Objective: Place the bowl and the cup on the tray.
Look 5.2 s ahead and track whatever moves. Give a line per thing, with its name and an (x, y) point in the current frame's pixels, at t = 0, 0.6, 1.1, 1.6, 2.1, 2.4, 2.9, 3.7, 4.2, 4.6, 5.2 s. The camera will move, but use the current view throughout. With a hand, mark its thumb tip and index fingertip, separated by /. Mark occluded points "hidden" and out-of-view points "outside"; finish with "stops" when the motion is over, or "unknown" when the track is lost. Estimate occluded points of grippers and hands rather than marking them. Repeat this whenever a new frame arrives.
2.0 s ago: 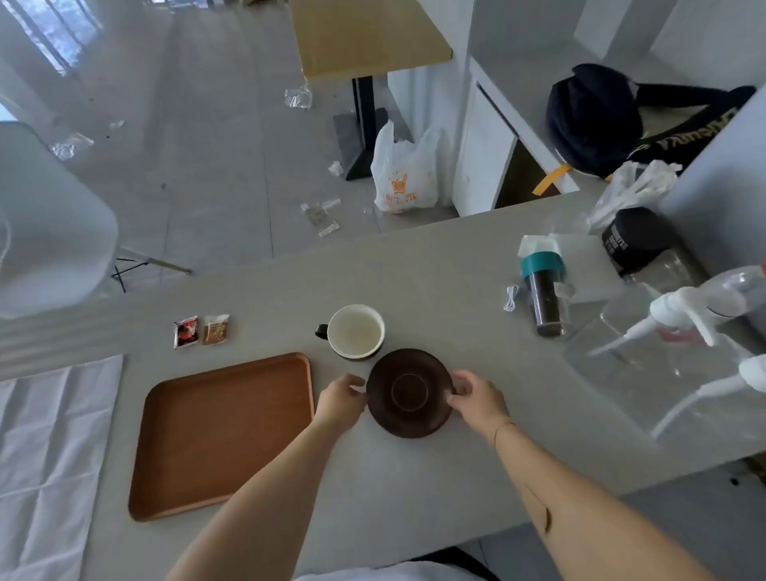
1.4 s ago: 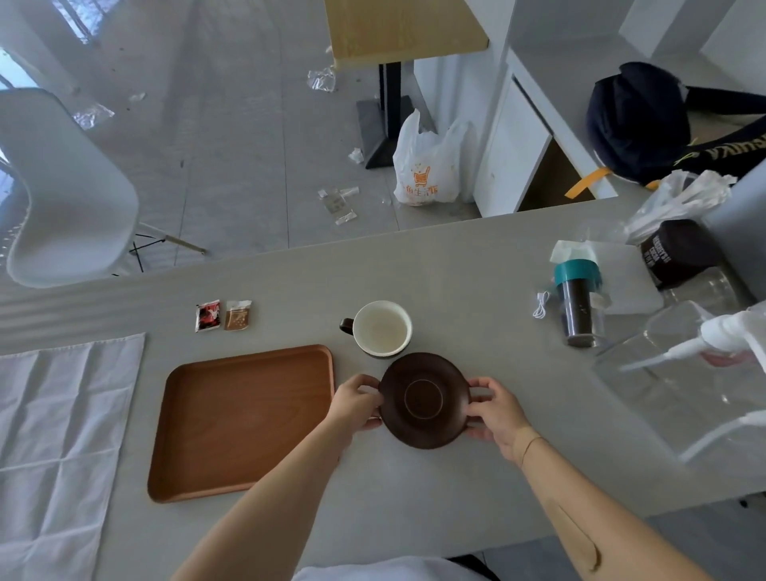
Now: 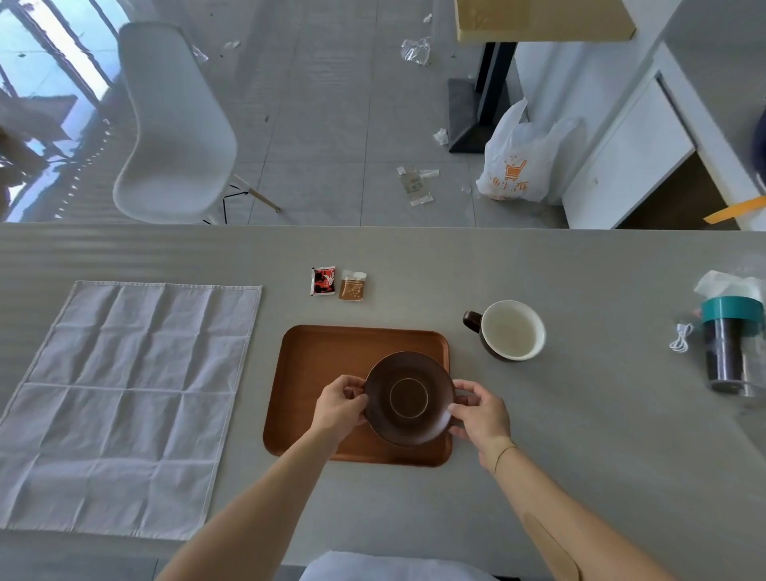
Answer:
brown cup with white inside: (512, 331) (512, 331) (512, 331) (511, 331) (512, 331) (500, 322) (424, 354) (411, 389) stops
left hand: (365, 395)/(366, 386) (364, 395)/(365, 385) (404, 349)/(408, 342) (470, 323)/(471, 315) (476, 318)/(472, 326) (462, 320)/(460, 331) (378, 357)/(379, 371) (368, 388)/(369, 402) (371, 388)/(369, 397) (370, 390)/(369, 397) (356, 404)/(354, 393)
right hand: (452, 409)/(449, 387) (450, 407)/(450, 388) (484, 423)/(499, 401) (475, 418)/(503, 389) (480, 416)/(507, 385) stops

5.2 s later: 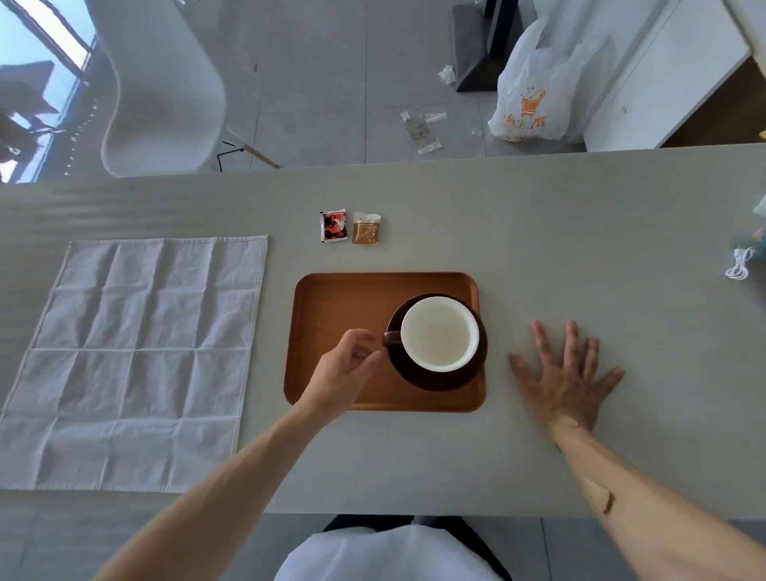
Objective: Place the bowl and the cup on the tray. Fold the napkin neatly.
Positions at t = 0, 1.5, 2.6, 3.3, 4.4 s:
white cloth napkin: (141, 352) (141, 352) (141, 352) (141, 363) (165, 316)
left hand: (380, 351)/(376, 340) outside (9, 532)/(28, 483) outside (45, 261)/(47, 264)
right hand: (516, 355)/(540, 326) (160, 576)/(176, 530) (197, 548)/(190, 494) (185, 462)/(189, 458) (227, 254)/(230, 252)

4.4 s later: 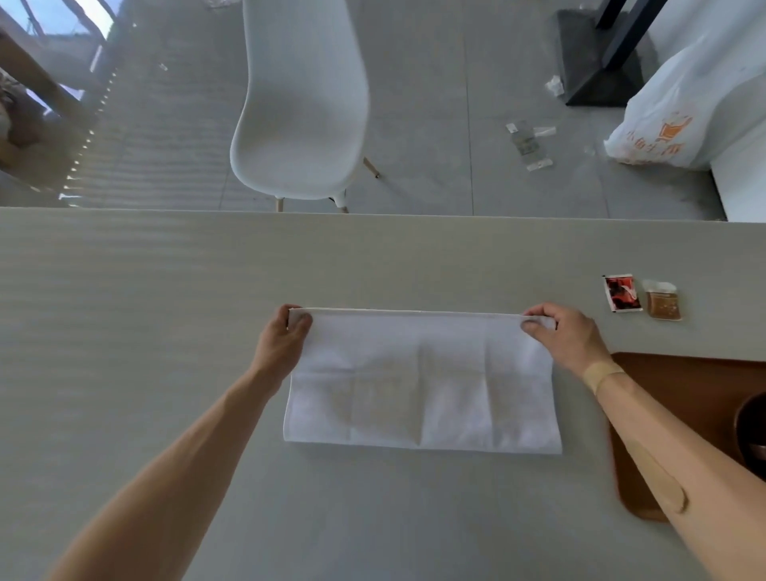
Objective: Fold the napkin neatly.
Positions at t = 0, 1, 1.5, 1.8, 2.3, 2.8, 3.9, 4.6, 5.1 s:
white cloth napkin: (421, 380) (420, 378) (420, 378) (420, 378) (420, 378) (420, 378) (417, 381) (403, 406) (441, 394)
left hand: (305, 316)/(306, 320) (412, 395)/(413, 362) (338, 416)/(328, 377) (326, 415)/(314, 376) (423, 352)/(423, 320) (334, 334)/(321, 301) (302, 361)/(298, 373) (321, 381)/(318, 385) (461, 387)/(452, 388)
right hand: (522, 324)/(524, 321) (429, 394)/(433, 357) (484, 413)/(509, 378) (496, 413)/(528, 379) (441, 345)/(449, 311) (506, 332)/(527, 300) (508, 425)/(538, 379) (513, 435)/(525, 395) (515, 435)/(525, 395)

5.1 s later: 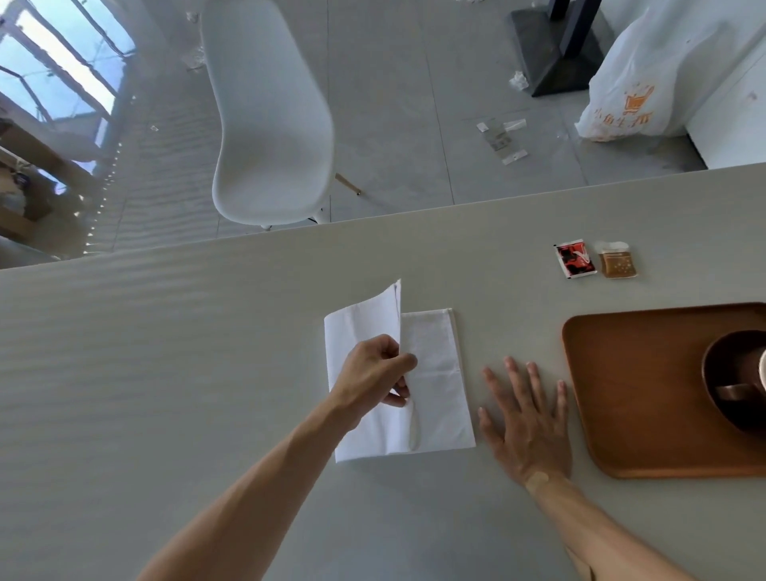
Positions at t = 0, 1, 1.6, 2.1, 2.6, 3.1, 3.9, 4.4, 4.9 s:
left hand: (411, 367)/(404, 370) (462, 392)/(452, 375) (377, 384)/(376, 354) (391, 372)/(387, 342) (366, 371)/(346, 334) (395, 338)/(389, 308) (361, 344)/(349, 309) (397, 411)/(388, 374) (361, 425)/(346, 385)
right hand: (486, 412)/(492, 372) (486, 412)/(494, 371) (418, 383)/(412, 344) (407, 370)/(409, 337) (432, 361)/(442, 325) (408, 341)/(407, 311) (422, 334)/(430, 299) (413, 402)/(419, 364) (444, 418)/(451, 372)

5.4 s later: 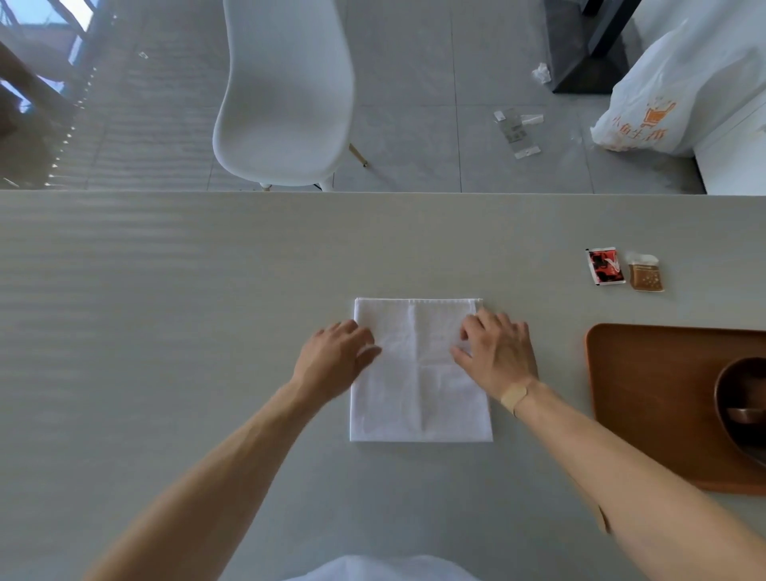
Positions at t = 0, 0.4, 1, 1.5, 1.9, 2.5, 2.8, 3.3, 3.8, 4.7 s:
white cloth napkin: (419, 370) (421, 370) (420, 381) (419, 406) (419, 412) (420, 418) (421, 419) stops
left hand: (375, 343)/(368, 329) (369, 315)/(367, 288) (365, 339)/(360, 334) (356, 427)/(357, 419) (363, 447)/(360, 438) (374, 462)/(371, 447) (361, 454)/(363, 446) (362, 465)/(371, 453) (393, 444)/(383, 439) (389, 430)/(376, 387)
right hand: (454, 344)/(464, 328) (441, 331)/(453, 293) (472, 336)/(469, 329) (483, 434)/(475, 426) (476, 448)/(475, 441) (479, 455)/(483, 449) (476, 463)/(481, 455) (472, 467)/(473, 456) (430, 434)/(434, 399) (439, 432)/(454, 384)

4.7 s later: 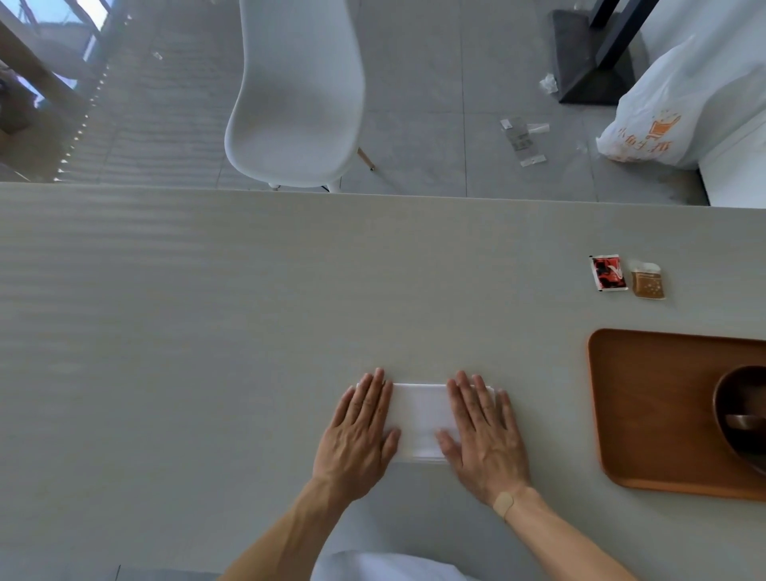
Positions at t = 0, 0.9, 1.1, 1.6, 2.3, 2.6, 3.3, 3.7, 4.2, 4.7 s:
white cloth napkin: (424, 422) (424, 422) (424, 422) (424, 422) (422, 431) (387, 430) (406, 433) (402, 424) stops
left hand: (392, 426)/(381, 384) (413, 418)/(405, 379) (386, 418)/(379, 378) (379, 422)/(367, 370) (358, 427)/(356, 426) (331, 413)/(329, 411) (402, 427)/(385, 410) (432, 422)/(419, 408) (435, 445)/(427, 406) (367, 406)/(381, 395)
right hand: (441, 430)/(457, 384) (435, 420)/(444, 379) (459, 421)/(469, 380) (470, 426)/(486, 379) (486, 452)/(504, 412) (456, 466)/(469, 416) (479, 452)/(497, 407) (478, 452)/(494, 407) (478, 453)/(494, 408) (453, 422)/(454, 386)

